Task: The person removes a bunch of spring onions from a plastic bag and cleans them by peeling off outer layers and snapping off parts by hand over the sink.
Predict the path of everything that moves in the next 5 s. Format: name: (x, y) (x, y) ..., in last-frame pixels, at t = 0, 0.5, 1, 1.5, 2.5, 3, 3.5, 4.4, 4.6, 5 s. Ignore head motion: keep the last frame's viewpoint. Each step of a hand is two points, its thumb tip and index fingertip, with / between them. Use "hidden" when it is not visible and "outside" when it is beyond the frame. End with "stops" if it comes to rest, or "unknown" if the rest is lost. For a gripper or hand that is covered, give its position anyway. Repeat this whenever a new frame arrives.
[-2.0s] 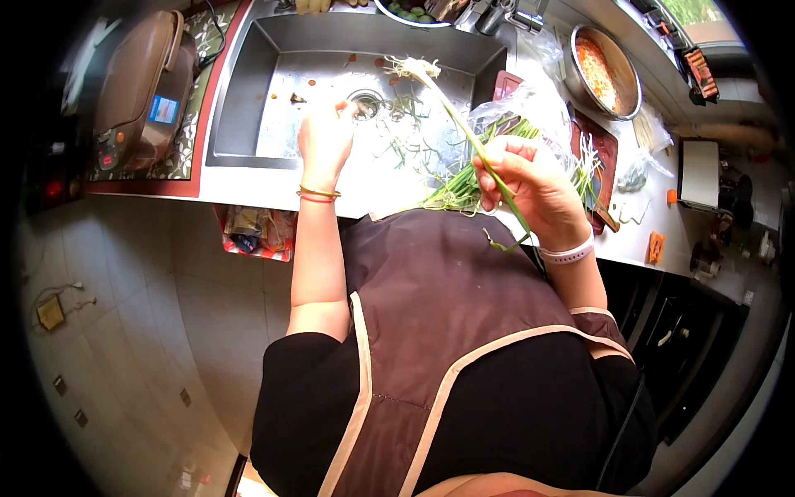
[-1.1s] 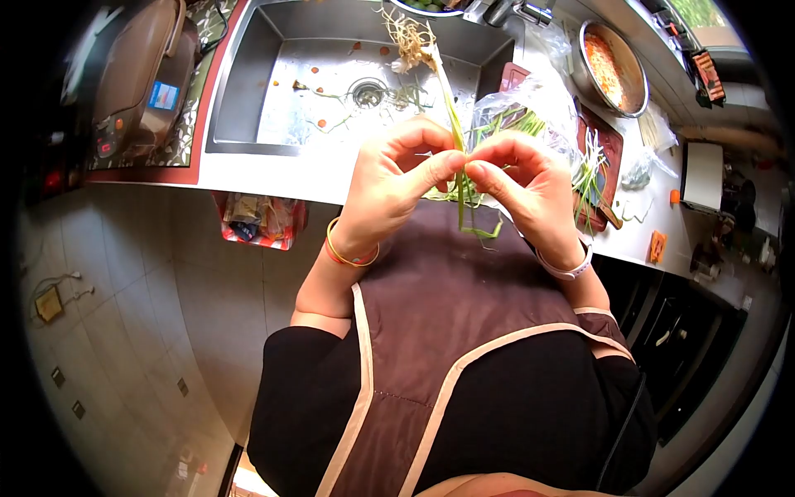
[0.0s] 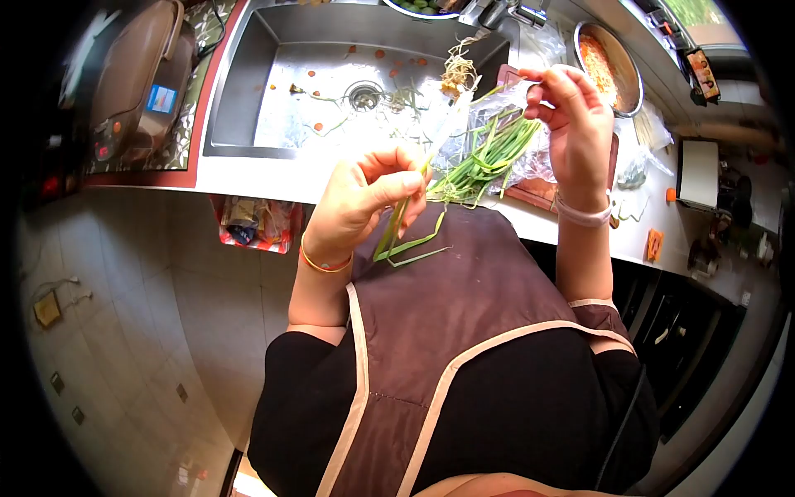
spring onion: (424, 169) (392, 171) (398, 155) (334, 62) (298, 73) (436, 83) (599, 172) hidden hidden hidden
spring onion: hidden hidden hidden hidden hidden hidden hidden (523, 165) (544, 184) (545, 176)
left hand: (418, 177)/(420, 186) (398, 152)/(406, 172) (393, 116)/(403, 131) (314, 48)/(318, 41) (253, 59)/(263, 52) (434, 95)/(435, 80) (419, 122)/(417, 106) (527, 141)/(524, 117) (528, 138)/(526, 117) (541, 148)/(549, 134)
right hand: (550, 79)/(543, 74) (450, 110)/(444, 100) (458, 59)/(449, 58) (408, 102)/(396, 96) (421, 121)/(402, 111) (448, 107)/(436, 90) (606, 172)/(607, 166) (533, 146)/(528, 155) (557, 166)/(554, 176) (554, 155)/(547, 162)

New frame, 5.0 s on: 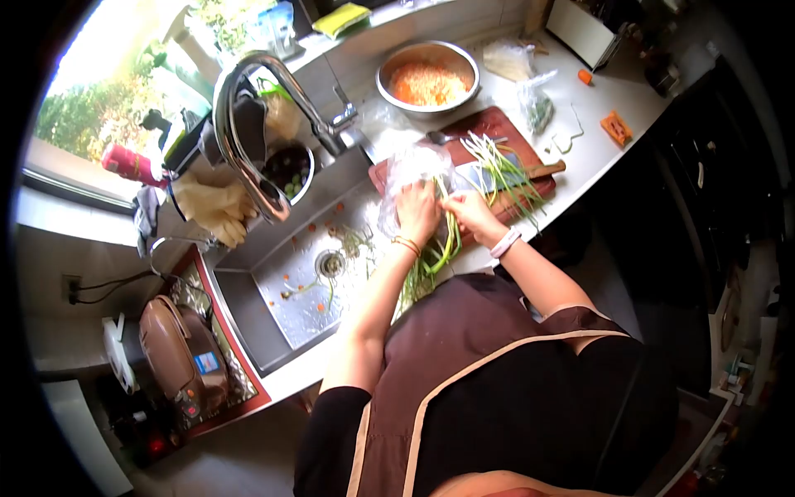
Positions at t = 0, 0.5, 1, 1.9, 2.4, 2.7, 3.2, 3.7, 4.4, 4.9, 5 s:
spring onion: (451, 221) (468, 190) (515, 220) (328, 297) (354, 278) (367, 271) (362, 259) (330, 296) (326, 317) stops
left hand: (436, 201)/(430, 186) (435, 194)/(434, 184) (439, 205)/(431, 175) (333, 304)/(334, 301) (307, 294)/(305, 297) (281, 298)/(282, 302) (286, 286)/(285, 289) (339, 308)/(338, 301) (322, 330)/(322, 316) (331, 327)/(329, 318) (335, 322)/(328, 314)
right hand: (442, 201)/(442, 211) (459, 172)/(456, 181) (493, 203)/(491, 218) (327, 306)/(314, 291) (341, 290)/(331, 270) (350, 290)/(338, 269) (342, 279)/(338, 258) (326, 299)/(318, 273) (347, 334)/(348, 328) (327, 306)/(326, 300) (317, 306)/(318, 295)

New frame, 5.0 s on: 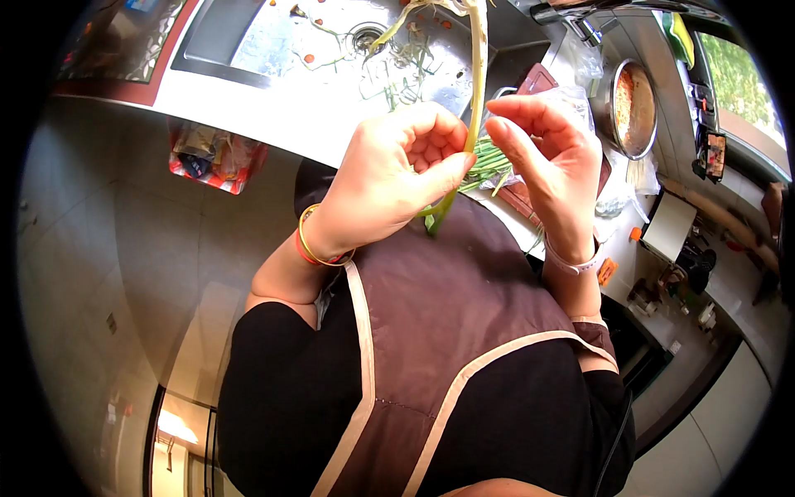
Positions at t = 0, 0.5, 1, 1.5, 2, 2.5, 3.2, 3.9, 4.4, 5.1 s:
spring onion: (471, 142) (471, 138) (474, 135) (481, 136) (454, 125) (441, 131) (407, 131) (381, 146) (400, 137) outside
left hand: (467, 160)/(471, 141) (464, 156)/(467, 141) (473, 150)/(471, 141) (479, 152)/(477, 139) (456, 94)/(455, 94) (468, 107)/(463, 88) (433, 91)/(446, 81) (441, 92)/(450, 96) (428, 70)/(438, 64) outside
right hand: (491, 122)/(496, 110) (488, 105)/(489, 110) (490, 107)/(489, 108) (490, 108)/(490, 114) (468, 113)/(479, 114) (521, 57)/(511, 62) (531, 72)/(538, 39) (493, 34)/(480, 42) (437, 95)/(421, 83) (439, 77)/(402, 58)

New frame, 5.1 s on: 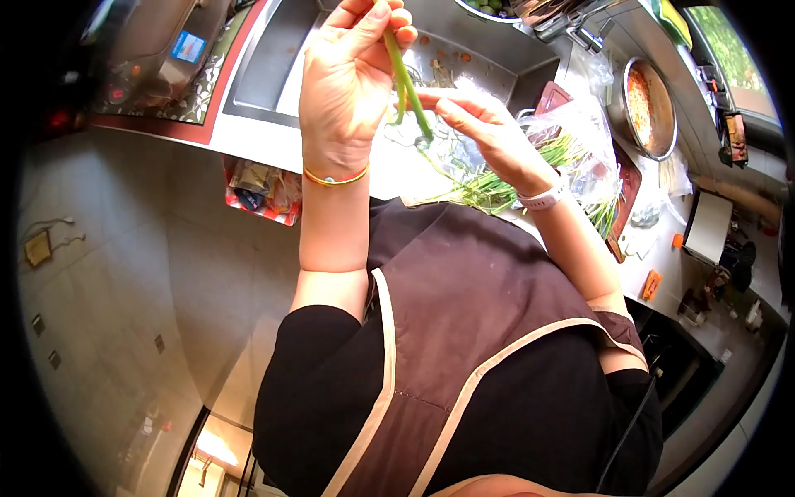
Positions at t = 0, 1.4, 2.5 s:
spring onion: (393, 50) (278, 30) (618, 227)
left hand: (369, 7)/outside (222, 8)/outside (540, 167)/(535, 152)
right hand: (440, 107)/(411, 96) (519, 53)/(499, 28) (610, 243)/(619, 235)

